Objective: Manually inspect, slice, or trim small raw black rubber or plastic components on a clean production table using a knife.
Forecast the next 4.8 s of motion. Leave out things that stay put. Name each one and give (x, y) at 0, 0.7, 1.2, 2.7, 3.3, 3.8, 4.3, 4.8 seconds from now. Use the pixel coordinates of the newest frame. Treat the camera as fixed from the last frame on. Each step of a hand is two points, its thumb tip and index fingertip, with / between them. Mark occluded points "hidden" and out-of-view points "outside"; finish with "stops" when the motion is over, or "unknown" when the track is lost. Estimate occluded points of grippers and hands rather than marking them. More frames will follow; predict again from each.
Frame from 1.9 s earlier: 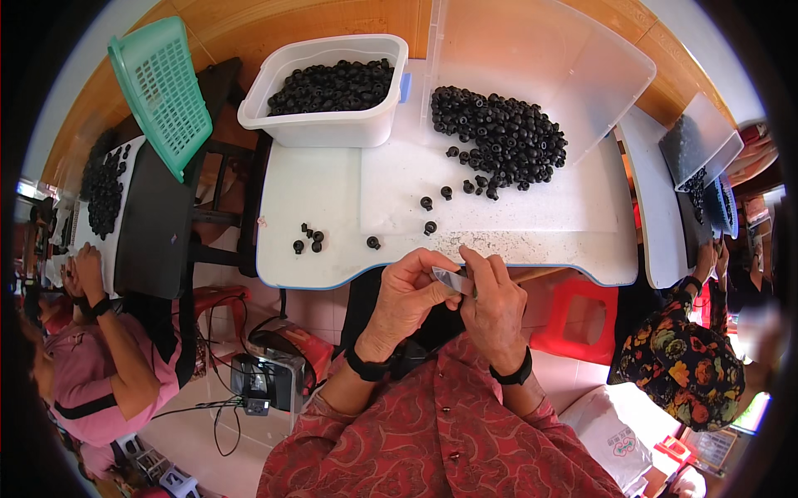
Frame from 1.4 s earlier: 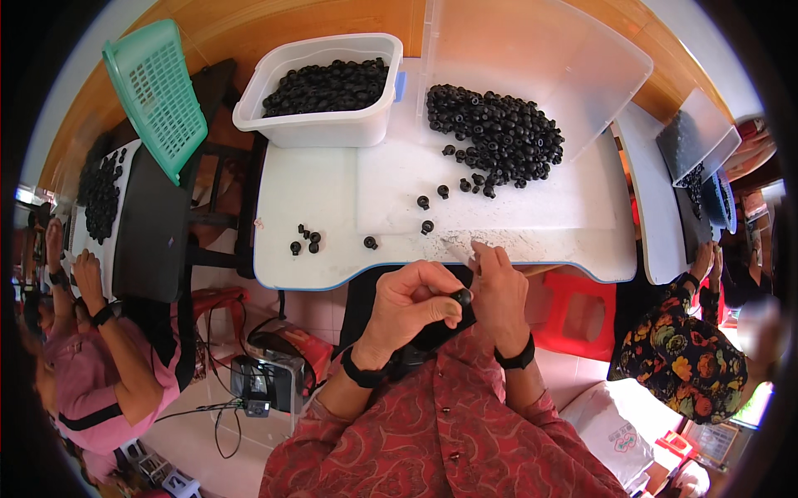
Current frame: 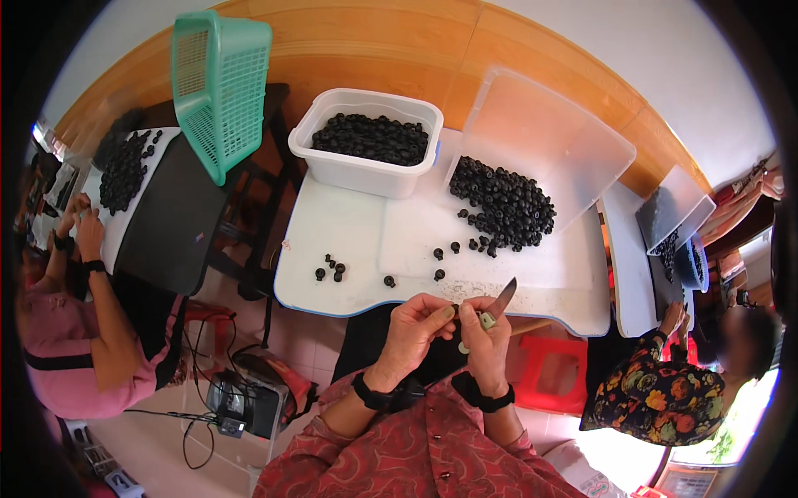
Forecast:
knife with pale green handle: (493, 312) (483, 316) (496, 315) (482, 316) (487, 320) (480, 327) (448, 327) (448, 330)
small round black component: (454, 309) (425, 264) hidden hidden hidden hidden hidden hidden
small round black component: (389, 281) (389, 281) (389, 281) (427, 306) (439, 315) (445, 315) (451, 317) (451, 319)
left hand: (447, 308)/(448, 307) (417, 258)/(419, 264) (393, 184)/(395, 194) (425, 315)/(424, 294) (436, 319)/(440, 306) (435, 314)/(446, 306) (436, 319)/(444, 310) (435, 321)/(444, 313)
right hand: (463, 308)/(467, 311) (455, 317)/(451, 323) (473, 310)/(470, 318) (451, 311)/(445, 310) (453, 313)/(451, 319) (467, 314)/(466, 301) (458, 328)/(454, 298) (454, 328)/(452, 302)

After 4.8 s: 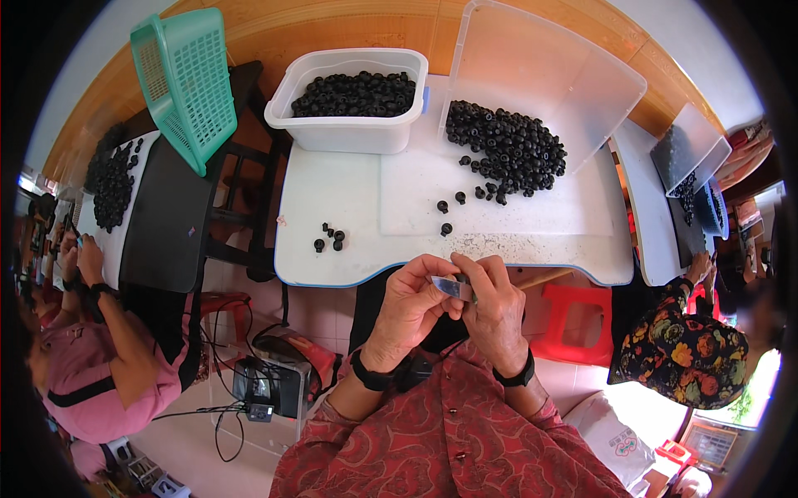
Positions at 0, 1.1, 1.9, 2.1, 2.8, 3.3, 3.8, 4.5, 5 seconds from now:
knife with pale green handle: (459, 290) (452, 288) (468, 255) (496, 265) (504, 278) (452, 289) (453, 292) (465, 288) (472, 288)
small round black component: (460, 278) (454, 276) (460, 298) (451, 284) (450, 278) (451, 278) (451, 279) (447, 279) (441, 274)
left hand: (443, 282)/(452, 272) (437, 283)/(441, 272) (449, 294)/(451, 288) (439, 282)/(442, 277) (437, 276)/(440, 274) (435, 284)/(438, 272) (436, 285)/(438, 275) (435, 278)/(438, 270) (427, 271)/(433, 266)
right hand: (466, 286)/(460, 258) (462, 283)/(457, 256) (474, 265)/(469, 247) (472, 259)/(466, 251) (465, 280)/(462, 278) (468, 286)/(456, 260) (464, 284)/(453, 261) (464, 286)/(449, 269) (457, 278)/(450, 261)

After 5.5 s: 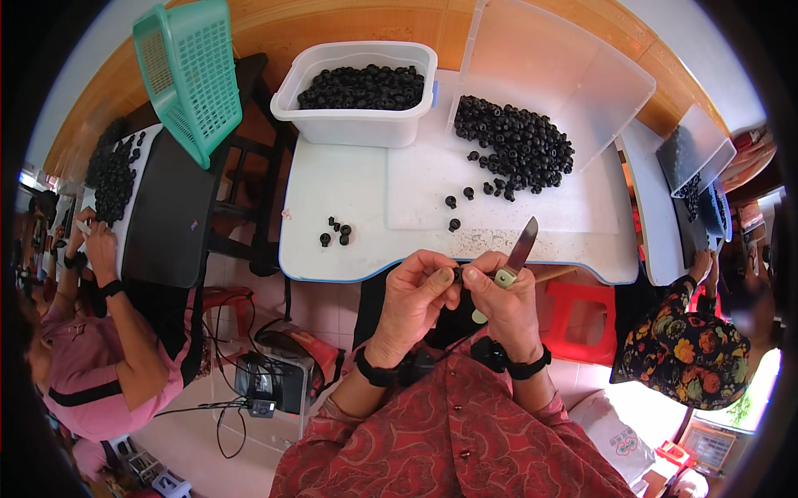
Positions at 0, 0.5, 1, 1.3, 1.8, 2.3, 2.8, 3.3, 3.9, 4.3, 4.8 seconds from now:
knife with pale green handle: (510, 270) (509, 273) (513, 280) (510, 281) (510, 274) (523, 267) (517, 264) (537, 262) (550, 268) (560, 271) (507, 270)
small round black component: (458, 274) (458, 274) (463, 282) (465, 287) (453, 240) hidden hidden hidden hidden hidden hidden
small round black component: (454, 224) (454, 224) (454, 224) (454, 224) (454, 224) (454, 224) (455, 223) (486, 245) (510, 257) (516, 258) (520, 256)
left hand: (446, 272)/(450, 266) (440, 265)/(450, 262) (450, 281)/(455, 277) (451, 283)/(457, 279) (443, 231)/(446, 234) (418, 125)/(423, 133) (460, 228)/(449, 213) (484, 255)/(488, 236) (496, 260)/(503, 248) stops
right hand: (471, 269)/(469, 275) (476, 273)/(471, 275) (478, 281)/(474, 285) (482, 277)/(473, 285) (483, 273)/(475, 280) (496, 263)/(489, 268) (491, 262)/(482, 265) (509, 253)/(500, 252) (519, 259)/(512, 264) (529, 263)/(524, 265) (512, 274)/(519, 243)

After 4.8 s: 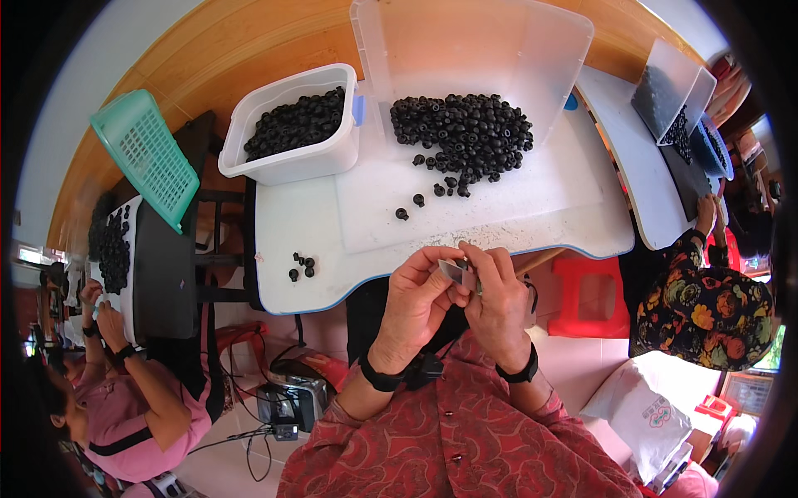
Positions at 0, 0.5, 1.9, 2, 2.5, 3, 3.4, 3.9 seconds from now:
knife with pale green handle: (463, 276) (458, 278) (455, 281) (455, 279) (457, 279) (454, 280) (455, 262) (454, 278)
small round black component: (461, 264) (461, 265) (458, 268) (458, 267) (458, 266) (458, 268) (452, 279) (452, 268)
left hand: (444, 267)/(456, 253) (446, 272)/(452, 260) (441, 271)/(445, 266) (440, 270)/(445, 266) (438, 270)/(443, 264) (440, 271)/(444, 266) (440, 277)/(440, 272) (442, 275)/(443, 266)

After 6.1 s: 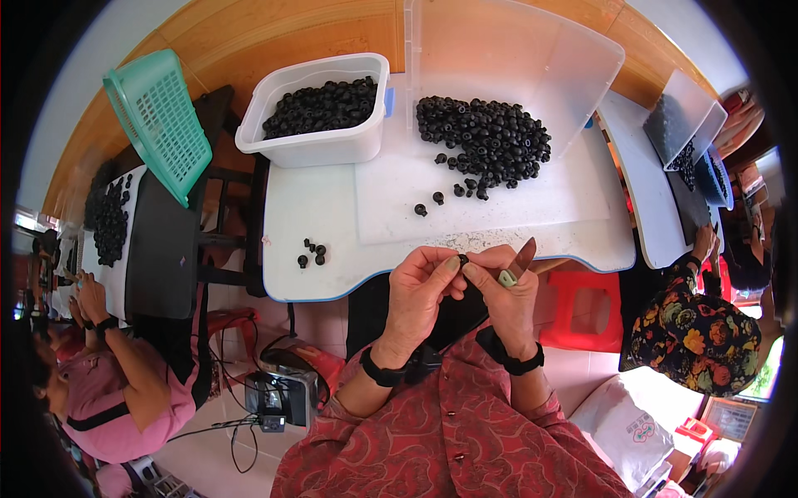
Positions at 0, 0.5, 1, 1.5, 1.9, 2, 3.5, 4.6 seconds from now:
knife with pale green handle: (514, 270) (515, 272) (512, 272) (512, 277) (510, 275) (512, 271) (458, 276) (473, 258)
right hand: (471, 268)/(474, 258) (473, 267)/(476, 254) (471, 269)/(475, 266) (472, 274)/(472, 271) (473, 274)/(472, 275) (475, 274)/(474, 276) (473, 276)/(469, 248) (482, 265)/(479, 245)

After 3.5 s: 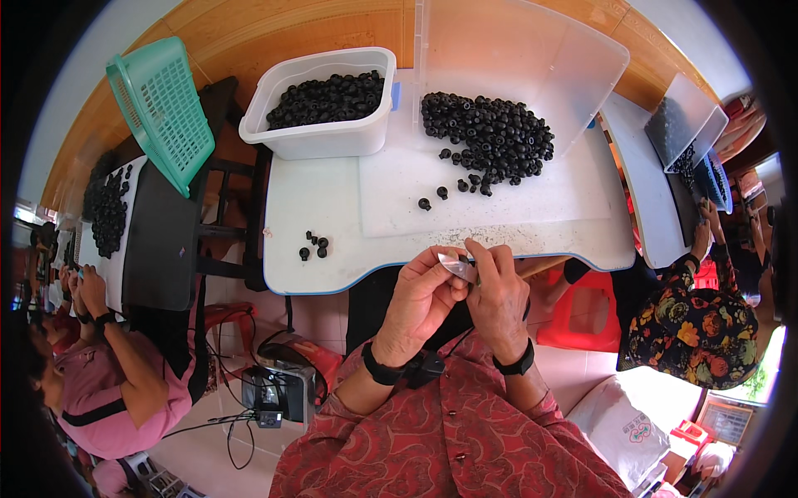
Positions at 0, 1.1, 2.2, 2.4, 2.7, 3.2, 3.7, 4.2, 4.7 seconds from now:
knife with pale green handle: (463, 270) (477, 253) (507, 264) (504, 265) (504, 265) (511, 264) (505, 263) (511, 263) (514, 260)
left hand: (448, 259)/(458, 253) (451, 261)/(456, 258) (453, 261)/(456, 257) (450, 260)/(454, 258) (450, 261)/(453, 258) (450, 263)/(456, 255) (451, 264)/(454, 257) (346, 107)/(356, 108) (430, 201)/(417, 193)
right hand: (477, 270)/(474, 242) (486, 260)/(484, 240) (471, 261)/(472, 257) (469, 262)/(469, 260) (467, 264)/(469, 261) (476, 259)/(471, 258) (466, 258)/(471, 261) (476, 256)/(482, 269) (477, 254)/(483, 266)

